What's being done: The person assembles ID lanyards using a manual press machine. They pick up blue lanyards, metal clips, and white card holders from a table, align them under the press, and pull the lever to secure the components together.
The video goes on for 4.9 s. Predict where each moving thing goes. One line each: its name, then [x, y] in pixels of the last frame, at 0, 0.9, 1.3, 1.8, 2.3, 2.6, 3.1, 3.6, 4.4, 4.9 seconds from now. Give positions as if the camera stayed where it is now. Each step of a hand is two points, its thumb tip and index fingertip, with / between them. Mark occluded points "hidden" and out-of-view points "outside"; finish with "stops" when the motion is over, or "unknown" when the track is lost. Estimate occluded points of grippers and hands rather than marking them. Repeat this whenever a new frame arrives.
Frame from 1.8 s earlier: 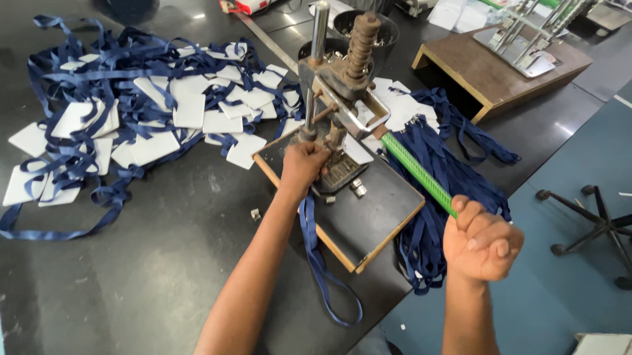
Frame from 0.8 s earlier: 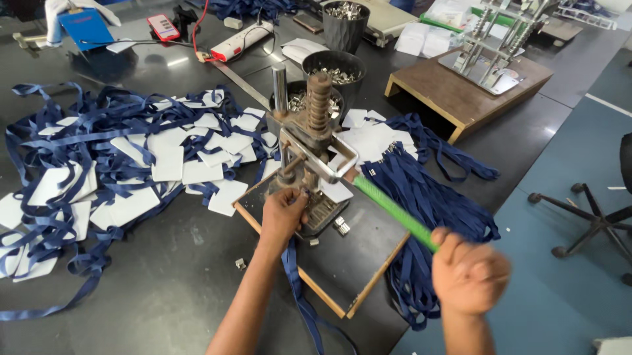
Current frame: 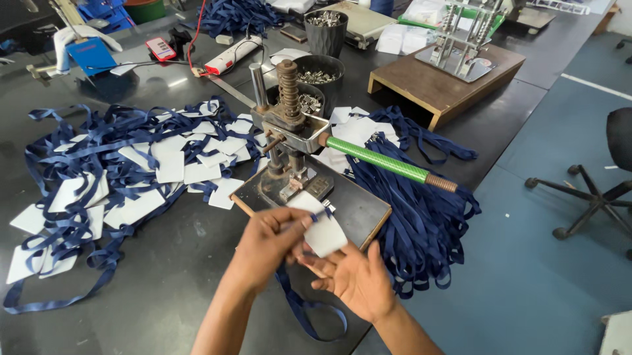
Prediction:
blue lanyard with white card holder: [312, 223] [344, 269] [463, 196] [353, 139] hidden hidden hidden hidden hidden hidden
blue lanyard with white card holder: [223, 192] [223, 192] [223, 192] [223, 192] [214, 195] [195, 222] outside [246, 334] [73, 281] [210, 278]
left hand: [307, 222]/[315, 222] [305, 294]/[312, 278] outside/[375, 327] outside/[360, 331] [208, 211]/[205, 191] [192, 244]/[186, 228] outside outside/[228, 312] [28, 308]/[63, 270] [184, 297]/[206, 271]
right hand: [376, 245]/[322, 233] [376, 256]/[382, 251] [500, 174]/[499, 172] [343, 129]/[350, 114] [397, 192]/[388, 184] [350, 304]/[342, 298] outside [251, 322]/[238, 295] outside [323, 326]/[309, 298]

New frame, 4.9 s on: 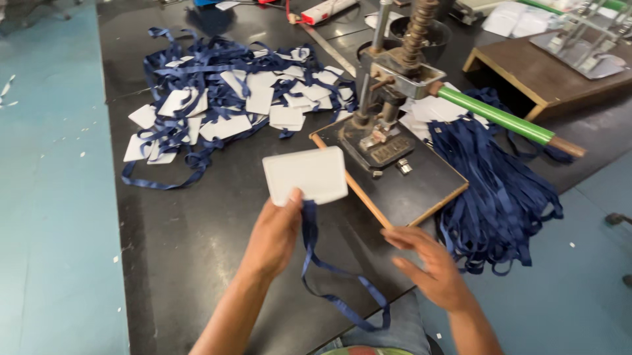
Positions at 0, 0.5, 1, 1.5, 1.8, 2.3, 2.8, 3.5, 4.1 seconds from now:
blue lanyard with white card holder: [307, 191] [335, 198] [339, 200] [340, 201] [338, 199] [353, 192] [359, 197] [363, 198] [328, 238]
left hand: [294, 193]/[311, 181] [323, 201]/[339, 195] [327, 202]/[345, 196] [328, 203]/[346, 199] [325, 200]/[343, 198] [348, 217]/[335, 206] [361, 228]/[361, 223] [359, 228]/[368, 224] [319, 252]/[327, 255]
right hand: [396, 261]/[389, 233] [349, 255]/[356, 245] [336, 246]/[336, 237] [342, 234]/[332, 215] [345, 233]/[336, 222] [378, 181]/[382, 157] [383, 185]/[385, 162] [387, 186]/[388, 166] [349, 233]/[348, 215]

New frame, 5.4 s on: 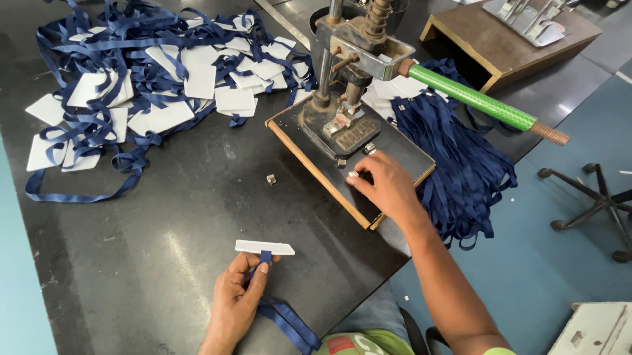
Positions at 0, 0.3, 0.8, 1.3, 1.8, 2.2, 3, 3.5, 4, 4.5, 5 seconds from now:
blue lanyard with white card holder: [265, 252] [222, 233] [267, 259] [304, 272] [312, 283] [320, 282] [313, 270] [304, 275] [298, 273] [297, 272] [283, 248]
small metal crimp clip: [353, 175] [290, 239] [273, 249] stops
left hand: [266, 268]/[274, 264] [220, 245]/[230, 241] [264, 274]/[273, 269] [300, 281]/[308, 279] [305, 285]/[316, 285] [301, 294]/[311, 293] [291, 287]/[298, 275] [289, 294]/[281, 256] [289, 292]/[280, 262] [290, 289]/[289, 278] [273, 262]/[272, 254]
right hand: [349, 181]/[359, 168] [291, 244]/[291, 235] [294, 267]/[279, 237] [318, 279]/[309, 268] [319, 289]/[306, 265] [323, 289]/[317, 263] [337, 279]/[332, 273] [304, 297]/[299, 279] [300, 294]/[301, 287] [299, 290]/[298, 286] [283, 256]/[280, 239]

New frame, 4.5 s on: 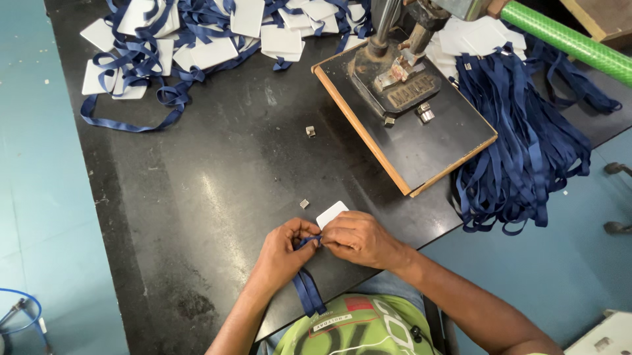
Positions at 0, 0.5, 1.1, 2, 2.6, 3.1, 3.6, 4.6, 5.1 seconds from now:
blue lanyard with white card holder: [326, 227] [315, 201] [317, 204] [320, 207] [319, 209] [317, 202] [314, 198] [315, 198] [316, 192]
left hand: [317, 242]/[318, 231] [304, 214]/[303, 205] [305, 217]/[301, 206] [312, 224]/[312, 213] [313, 223]/[311, 212] [307, 215]/[306, 206] [300, 204]/[301, 196] [297, 200]/[296, 196] [298, 200]/[296, 197]
right hand: [326, 245]/[326, 241] [315, 208]/[313, 191] [319, 214]/[315, 208] [325, 221]/[323, 219] [320, 220]/[321, 220] [319, 211]/[312, 197] [310, 201]/[310, 195] [311, 200]/[311, 198] [310, 205]/[311, 201]

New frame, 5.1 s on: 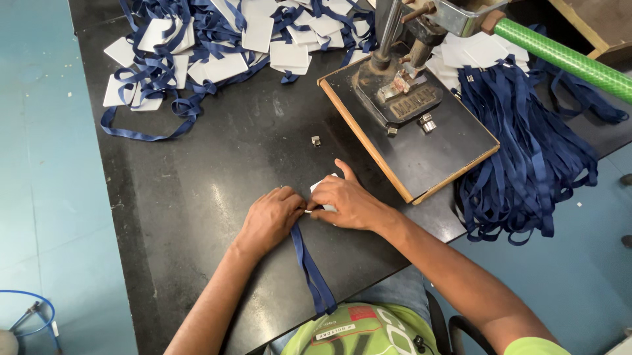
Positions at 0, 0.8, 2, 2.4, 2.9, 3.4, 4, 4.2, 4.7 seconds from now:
press lever with green grip: [568, 59] [568, 59] [568, 59] [568, 59] [568, 59] [568, 59] [568, 59] [568, 59] [575, 48]
blue lanyard with white card holder: [320, 202] [321, 201] [322, 205] [322, 209] [325, 206] [342, 213] [423, 91] [425, 74] [419, 73]
small metal crimp clip: [308, 211] [310, 212] [310, 210] [310, 211] [311, 213] [323, 218] [394, 95] [398, 79] [397, 73]
left hand: [302, 210]/[300, 206] [303, 223]/[302, 213] [302, 223]/[303, 216] [302, 225]/[302, 216] [305, 223]/[300, 215] [316, 223]/[315, 216] [389, 99]/[382, 82] [391, 84]/[382, 67] [396, 81]/[386, 66]
right hand: [315, 215]/[315, 210] [318, 217]/[317, 210] [316, 216]/[316, 207] [314, 219]/[307, 200] [317, 221]/[310, 209] [343, 214]/[339, 181] [433, 83]/[439, 60] [431, 67]/[436, 49] outside

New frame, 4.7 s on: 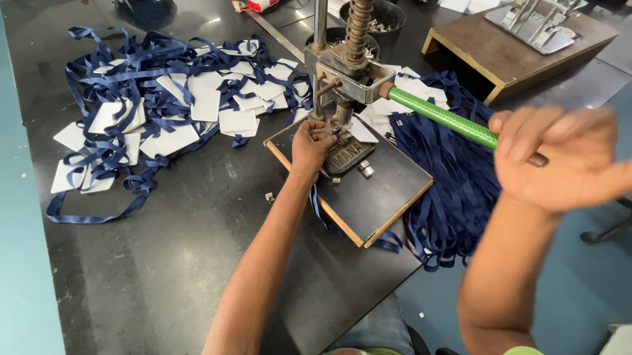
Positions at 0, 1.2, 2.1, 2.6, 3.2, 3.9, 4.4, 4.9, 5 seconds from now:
press lever with green grip: [446, 117] [415, 159] [453, 127] stops
blue lanyard with white card holder: [354, 129] [358, 134] [343, 184] [432, 188] [448, 81] hidden hidden hidden hidden
blue lanyard with white card holder: [205, 98] [205, 98] [205, 98] [205, 98] [205, 98] [205, 98] [209, 104] [211, 95] [204, 84]
small metal crimp clip: [335, 131] hidden hidden [415, 207] hidden hidden hidden hidden hidden
left hand: [335, 138]/[324, 126] [330, 139]/[324, 129] [344, 165]/[346, 159] [328, 278]/[334, 259] [317, 307]/[322, 298] [275, 257]/[276, 256] [236, 125]/[221, 132] [215, 106]/[218, 112] [190, 90]/[194, 88]
right hand: outside/[581, 111] [473, 210]/[462, 219] [384, 189]/[364, 166] [458, 195]/[461, 176] [456, 91]/[457, 87] [328, 300]/[321, 295] [313, 302]/[313, 297] stops

